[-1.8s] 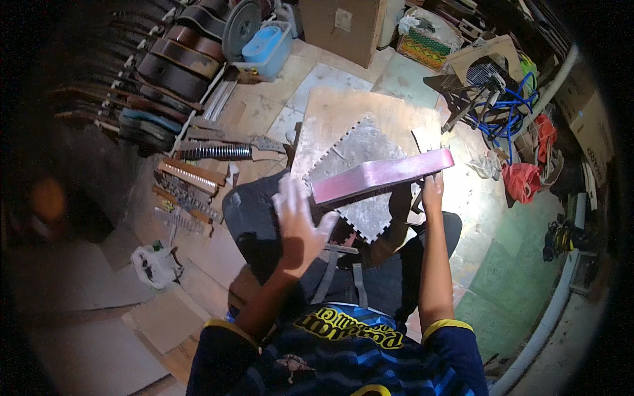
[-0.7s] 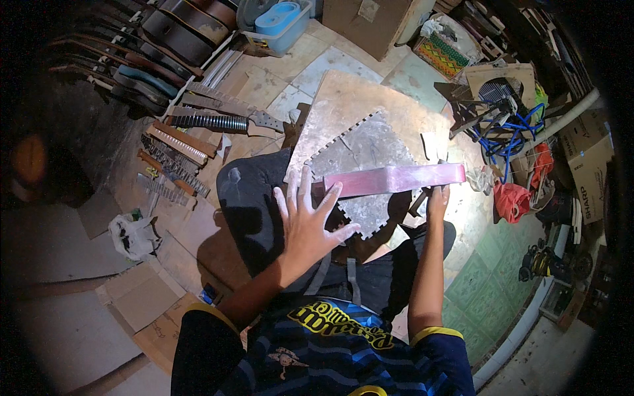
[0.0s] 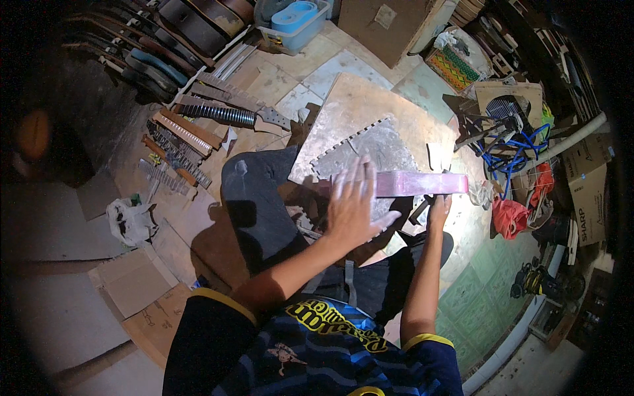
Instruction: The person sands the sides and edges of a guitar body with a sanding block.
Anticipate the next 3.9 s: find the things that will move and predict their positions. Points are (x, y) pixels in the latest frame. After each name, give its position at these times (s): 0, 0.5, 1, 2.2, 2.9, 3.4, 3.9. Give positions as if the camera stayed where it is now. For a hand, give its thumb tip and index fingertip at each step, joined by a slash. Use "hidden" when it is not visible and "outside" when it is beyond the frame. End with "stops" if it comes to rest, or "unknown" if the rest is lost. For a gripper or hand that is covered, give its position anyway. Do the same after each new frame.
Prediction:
pink guitar body: (399, 184) (399, 186) (396, 185) (379, 178) (404, 169) (404, 166) (410, 172)
flat sanding block: (446, 170) (447, 172) (446, 174) hidden (414, 162) (428, 161) (440, 159)
left hand: (394, 218)/(368, 161) (361, 218)/(332, 180) (349, 213)/(331, 189) (445, 246)/(464, 209) (400, 160)/(399, 136) (400, 159)/(399, 136) (404, 167)/(405, 144)
right hand: (439, 189)/(444, 176) (440, 189)/(445, 176) (437, 190)/(442, 179) (425, 192)/(430, 177) (417, 183)/(424, 155) (417, 179)/(424, 154) (433, 188)/(440, 157)

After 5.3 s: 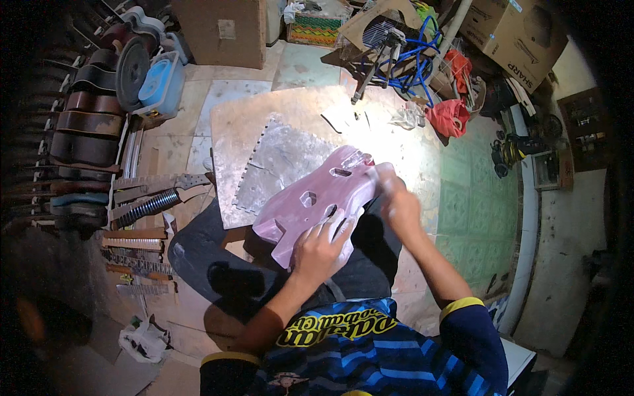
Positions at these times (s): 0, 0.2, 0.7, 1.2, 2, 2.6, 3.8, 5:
pink guitar body: (317, 201) (319, 201) (322, 201) (322, 199) (323, 189) (325, 180) (322, 179) (321, 177)
flat sanding block: (376, 173) (383, 169) (362, 183) (372, 170) (378, 153) (366, 150) (362, 145) (365, 132)
left hand: (343, 243)/(350, 220) (343, 240)/(346, 215) (342, 238)/(346, 218) (340, 236)/(342, 213) (328, 214)/(325, 194) (317, 201)/(313, 182) (314, 197)/(309, 179) (315, 192)/(310, 176)
right hand: (391, 202)/(379, 175) (394, 194)/(382, 162) (386, 197)/(368, 171) (383, 192)/(372, 169) (384, 181)/(381, 147) (374, 183)/(369, 149) (370, 170)/(366, 142) (370, 152)/(368, 122)

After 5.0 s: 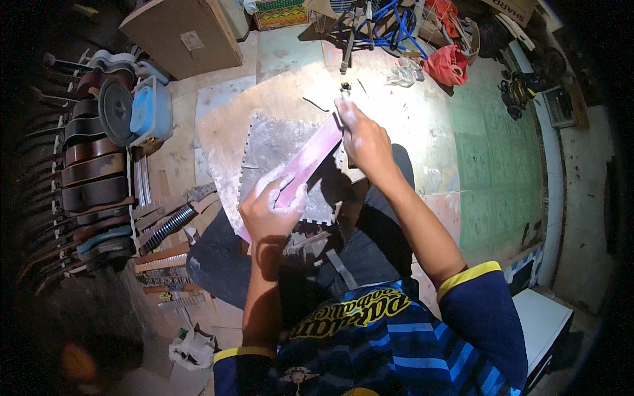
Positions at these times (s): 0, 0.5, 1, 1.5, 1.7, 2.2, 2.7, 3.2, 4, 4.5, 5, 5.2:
pink guitar body: (301, 172) (301, 173) (302, 172) (304, 172) (307, 169) (304, 168) (304, 168) (299, 165) (295, 162) (299, 162) stops
flat sanding block: (340, 111) (335, 127) (336, 130) (342, 121) (346, 113) (336, 121) (335, 131) (323, 146) (322, 128) (329, 117) (284, 175) (285, 173)
left hand: (299, 189)/(289, 175) (296, 191)/(287, 176) (296, 191)/(286, 177) (298, 195)/(288, 179) (299, 192)/(290, 179) (296, 192)/(287, 179) (295, 190)/(285, 177) (288, 184)/(278, 169) (285, 181)/(275, 169) (288, 186)/(278, 172) (292, 185)/(263, 153) (292, 184)/(262, 153)
right hand: (351, 130)/(340, 99) (352, 148)/(337, 118) (351, 158)/(337, 129) (355, 149)/(344, 118) (357, 139)/(347, 109) (357, 141)/(344, 111) (353, 162)/(337, 130) (342, 167)/(315, 141) (338, 157)/(317, 129) (341, 141)/(330, 109) (312, 192)/(284, 170) (310, 193)/(282, 169)

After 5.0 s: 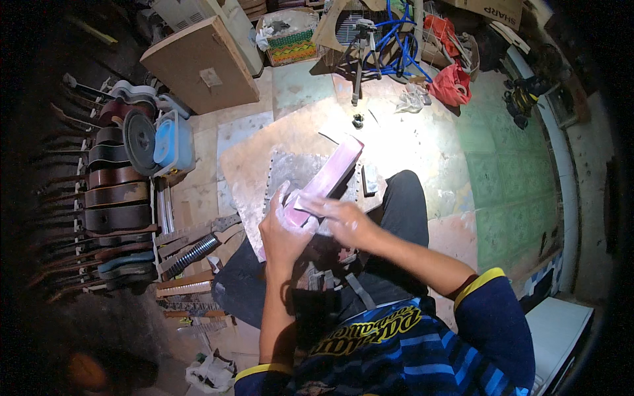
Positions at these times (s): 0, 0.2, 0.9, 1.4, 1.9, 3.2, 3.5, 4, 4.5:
pink guitar body: (320, 188) (319, 189) (315, 186) (306, 185) (302, 190) (311, 192) (332, 175) (313, 187) (297, 187)
flat sanding block: (304, 204) (306, 202) (383, 141) (336, 140) (333, 142) (355, 158) (357, 158) (365, 159) (381, 157)
left hand: (312, 213)/(285, 184) (312, 212)/(284, 184) (301, 205)/(288, 189) (322, 194)/(292, 170) (327, 218)/(303, 176) (316, 204)/(280, 192) (345, 186)/(324, 161) (323, 174)/(309, 150) (280, 233)/(262, 205)
right hand: (331, 219)/(305, 199) (329, 220)/(303, 198) (389, 153)/(381, 140) (346, 176)/(341, 157) (342, 177)/(337, 163) (353, 169)/(352, 156) (353, 177)/(352, 165) (366, 179)/(368, 158) (383, 180)/(385, 157)

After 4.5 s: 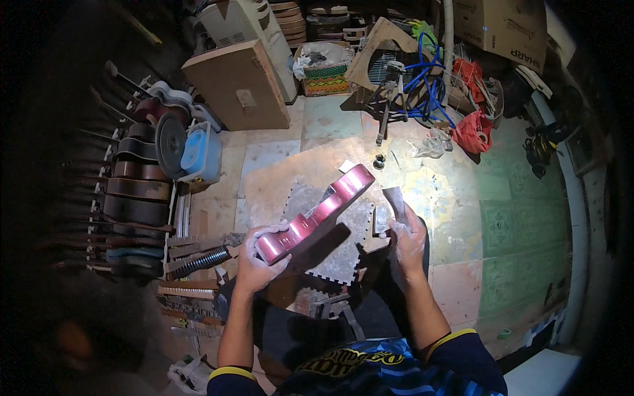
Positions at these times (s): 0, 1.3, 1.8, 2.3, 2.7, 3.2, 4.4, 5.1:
pink guitar body: (312, 218) (336, 229) (338, 225) (342, 223) (342, 214) (337, 210) (308, 198) (306, 202)
flat sanding block: (394, 201) (315, 255) (319, 252) (324, 240) (322, 231) (321, 228) (322, 209) (327, 205)
left hand: (289, 256)/(278, 229) (324, 259)/(317, 238) (330, 261)/(318, 230) (337, 251)/(330, 228) (336, 240)/(329, 222) (335, 228)/(326, 212) (323, 218)/(291, 192) (336, 224)/(327, 206)
right hand: (393, 223)/(398, 201) (342, 285)/(316, 254) (345, 286)/(321, 253) (348, 277)/(325, 244) (349, 270)/(324, 237) (351, 263)/(325, 231) (348, 251)/(329, 208) (342, 248)/(323, 213)

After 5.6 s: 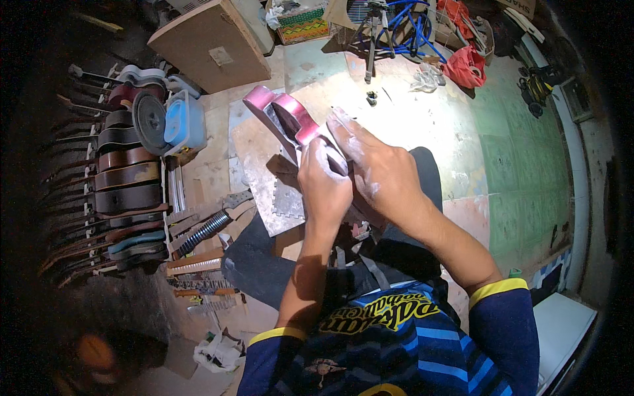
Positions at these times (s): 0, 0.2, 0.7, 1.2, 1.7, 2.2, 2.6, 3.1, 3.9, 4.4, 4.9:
pink guitar body: (305, 139) (303, 137) (303, 142) (296, 143) (309, 143) (298, 137) (288, 135) (285, 139) (296, 161) (308, 175) (305, 169)
flat sanding block: (332, 129) (330, 147) (333, 153) (322, 144) (342, 127) (328, 141) (315, 130) (307, 127) (351, 146) (322, 146) (328, 150)
left hand: (339, 151)/(326, 139) (341, 154)/(330, 140) (345, 160)/(328, 143) (335, 156)/(318, 141) (346, 156)/(333, 136) (334, 146)/(321, 129) (327, 143)/(302, 119) (319, 137)/(288, 121) (320, 175)/(284, 136) (327, 179)/(298, 156) (320, 167)/(293, 149)
right hand: (358, 176)/(330, 140) (359, 172)/(333, 138) (362, 177)/(337, 146) (349, 173)/(322, 141) (373, 164)/(341, 130) (368, 166)/(329, 130) (347, 163)/(320, 128) (338, 160)/(315, 122) (361, 173)/(348, 129) (344, 188)/(323, 145) (341, 193)/(318, 152)

